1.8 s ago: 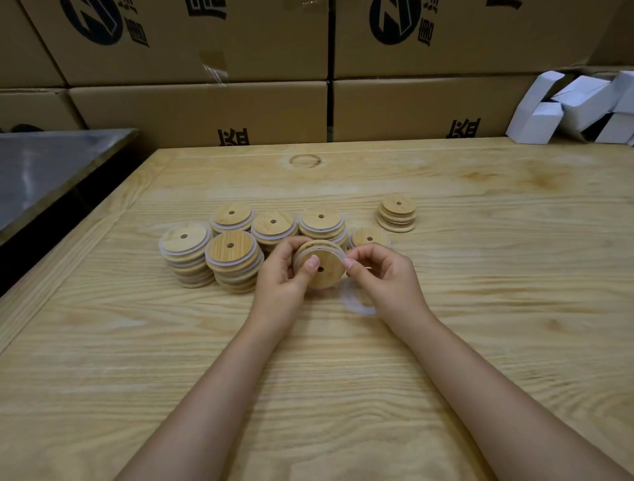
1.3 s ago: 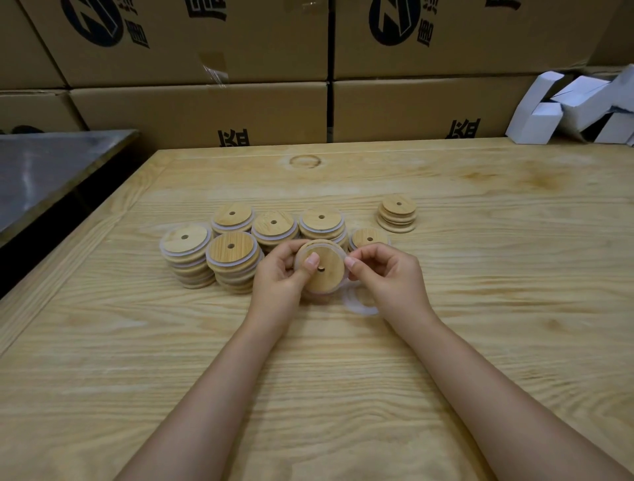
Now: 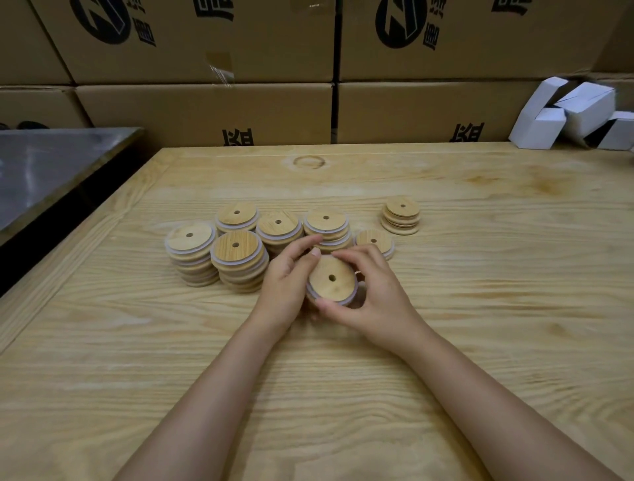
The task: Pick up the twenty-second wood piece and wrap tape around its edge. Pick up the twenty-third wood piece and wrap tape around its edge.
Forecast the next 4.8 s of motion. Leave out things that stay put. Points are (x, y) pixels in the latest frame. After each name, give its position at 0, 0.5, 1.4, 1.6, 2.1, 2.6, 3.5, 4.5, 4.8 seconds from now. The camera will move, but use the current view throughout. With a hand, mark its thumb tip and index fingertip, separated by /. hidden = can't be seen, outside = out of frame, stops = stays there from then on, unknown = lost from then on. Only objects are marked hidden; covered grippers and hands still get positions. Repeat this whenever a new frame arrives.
round wooden lid with seal: (332, 281) (389, 234) (372, 235) stops
round wooden lid: (402, 208) (402, 208) (399, 209) (400, 216) (393, 222) (330, 268) (327, 261) (344, 273) (344, 274)
translucent white silicone ring: (367, 295) (367, 295) (367, 295) (367, 295) (367, 295) (367, 295) (363, 290) (348, 280) (347, 276)
left hand: (315, 251)/(324, 237) (306, 244)/(325, 247) (306, 247)/(325, 254) (307, 249)/(327, 257) (312, 242)/(329, 257) (322, 255)/(333, 260) (322, 251)/(330, 251) (337, 261)/(339, 261) (340, 262)/(337, 263)
right hand: (314, 303)/(329, 253) (374, 239)/(404, 210) (386, 221)/(402, 204) (387, 218)/(405, 207) (374, 232)/(390, 203) (349, 276)/(348, 258) (369, 275)/(367, 275) (356, 263)/(356, 260) (358, 261)/(359, 258)

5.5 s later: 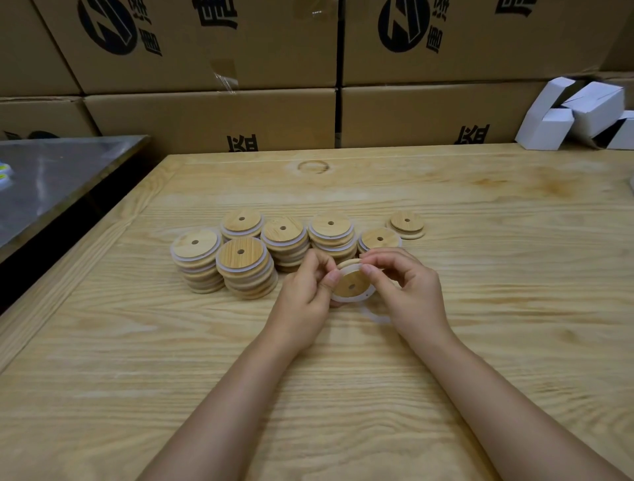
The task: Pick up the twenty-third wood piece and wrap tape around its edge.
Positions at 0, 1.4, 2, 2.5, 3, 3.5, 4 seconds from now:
round wooden lid: (350, 282) (348, 276) (346, 272) (338, 267) (339, 278) (334, 269) (341, 277)
translucent white silicone ring: (353, 283) (348, 279) (345, 277) (336, 271) (339, 284) (334, 273) (341, 280)
left hand: (338, 269)/(337, 274) (333, 269)/(323, 273) (343, 279)/(342, 255) (330, 273)/(330, 259) (350, 274)/(343, 260) (332, 267)/(331, 253) (345, 270)/(336, 259)

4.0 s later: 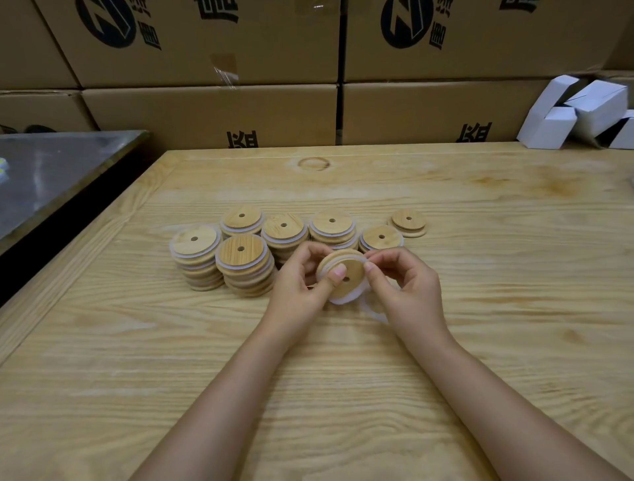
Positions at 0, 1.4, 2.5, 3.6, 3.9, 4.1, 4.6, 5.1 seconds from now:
left hand: (347, 268)/(337, 257) (346, 272)/(348, 251) (343, 266)/(342, 253) (342, 268)/(341, 253) (347, 268)/(346, 257) (336, 261)/(328, 253) (333, 267)/(329, 251) (328, 258)/(329, 248)

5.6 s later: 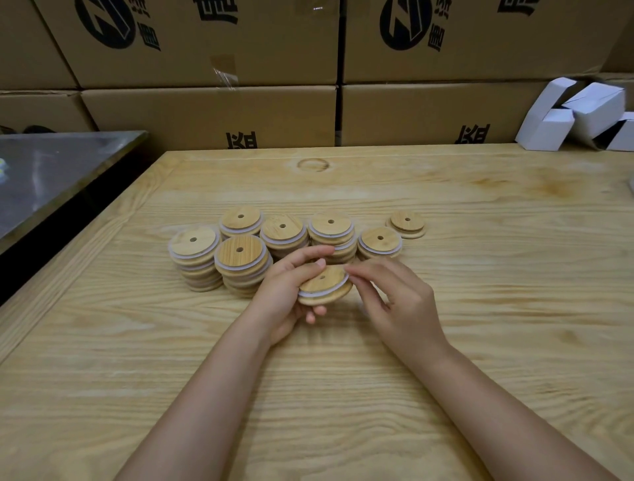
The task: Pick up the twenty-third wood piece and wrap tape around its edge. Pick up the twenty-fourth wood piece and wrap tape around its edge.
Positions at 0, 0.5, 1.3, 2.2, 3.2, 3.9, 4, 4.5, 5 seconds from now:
round wooden lid: (324, 284) (319, 280) (340, 282) (380, 233) stops
round wooden lid: (406, 223) (406, 223) (406, 223) hidden (423, 239) (441, 238) (409, 240) (339, 265) (330, 269)
translucent white silicone ring: (324, 284) (319, 280) (340, 284) (380, 235) stops
left hand: (326, 262)/(338, 250) (320, 264)/(332, 252) (323, 250)/(332, 221) (317, 255)/(337, 247) (316, 253)/(334, 260) (329, 257)/(338, 261) (335, 253)/(343, 253) (341, 262)/(347, 256) (338, 269)/(344, 247)
right hand: (356, 271)/(349, 266) (354, 274)/(343, 267) (320, 304)/(332, 247) (367, 240)/(385, 206) (405, 242)/(436, 239) (414, 246)/(455, 216) (384, 250)/(425, 215) (335, 294)/(348, 244) (370, 280)/(364, 277)

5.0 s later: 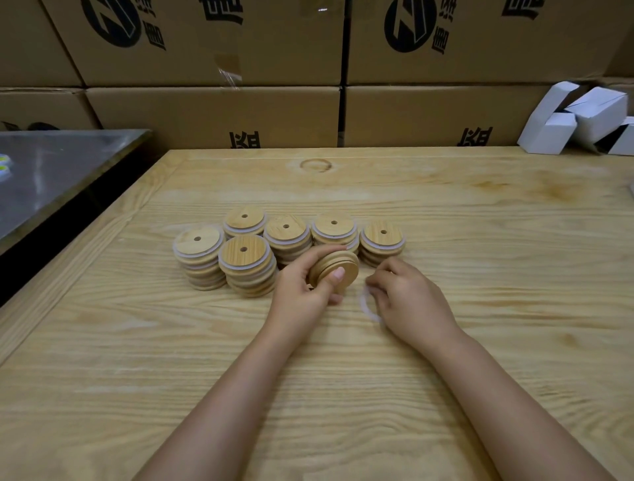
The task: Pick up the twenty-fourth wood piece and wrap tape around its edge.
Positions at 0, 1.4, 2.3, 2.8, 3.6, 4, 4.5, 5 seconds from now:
round wooden lid: (334, 270) (348, 282) (348, 283) (343, 281) (357, 276) (346, 273) (342, 268) (356, 298)
translucent white silicone ring: (379, 303) (350, 289) (350, 289) (345, 286) (357, 279) (346, 278) (342, 271) (355, 299)
left hand: (341, 270)/(348, 248) (336, 264)/(337, 270) (335, 266)/(332, 273) (332, 261)/(326, 270) (342, 277)/(346, 249) (331, 275)/(333, 262) (322, 272)/(327, 257) (353, 277)/(353, 268)
right hand: (372, 281)/(366, 278) (358, 269)/(357, 268) (358, 270)/(360, 269) (357, 271)/(358, 271) (373, 262)/(371, 260) (364, 268)/(368, 267) (364, 268)/(367, 266) (360, 273)/(357, 272)

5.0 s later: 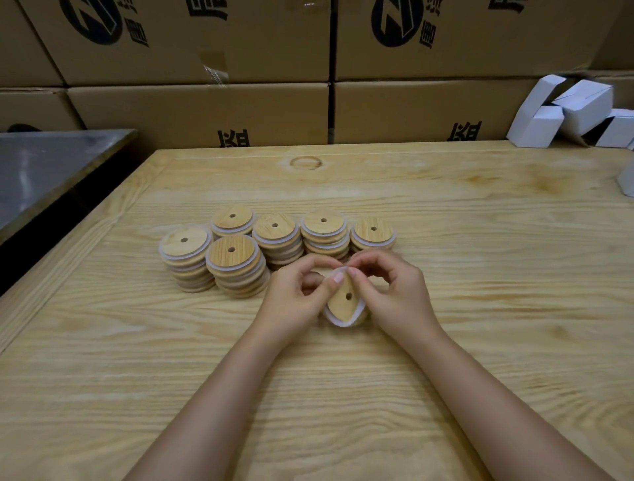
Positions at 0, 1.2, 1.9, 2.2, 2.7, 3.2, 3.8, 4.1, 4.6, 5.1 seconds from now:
round wooden lid: (346, 297) (335, 271) (334, 262) (334, 263) (337, 267) (328, 271) (325, 268) (328, 269) (323, 264) (328, 270)
translucent white silicone ring: (345, 298) (336, 275) (335, 268) (335, 268) (338, 271) (329, 275) (326, 273) (328, 272) (325, 269) (330, 273)
left hand: (343, 275)/(343, 266) (328, 266)/(334, 251) (317, 265)/(316, 257) (315, 263)/(312, 252) (328, 265)/(332, 244) (336, 270)/(334, 251) (329, 268)/(329, 251) (326, 263)/(326, 251) (317, 260)/(320, 246) (329, 259)/(333, 245)
right hand: (350, 271)/(347, 270) (355, 264)/(358, 263) (355, 265)/(360, 265) (357, 264)/(362, 265) (359, 264)/(365, 263) (351, 270)/(354, 267) stops

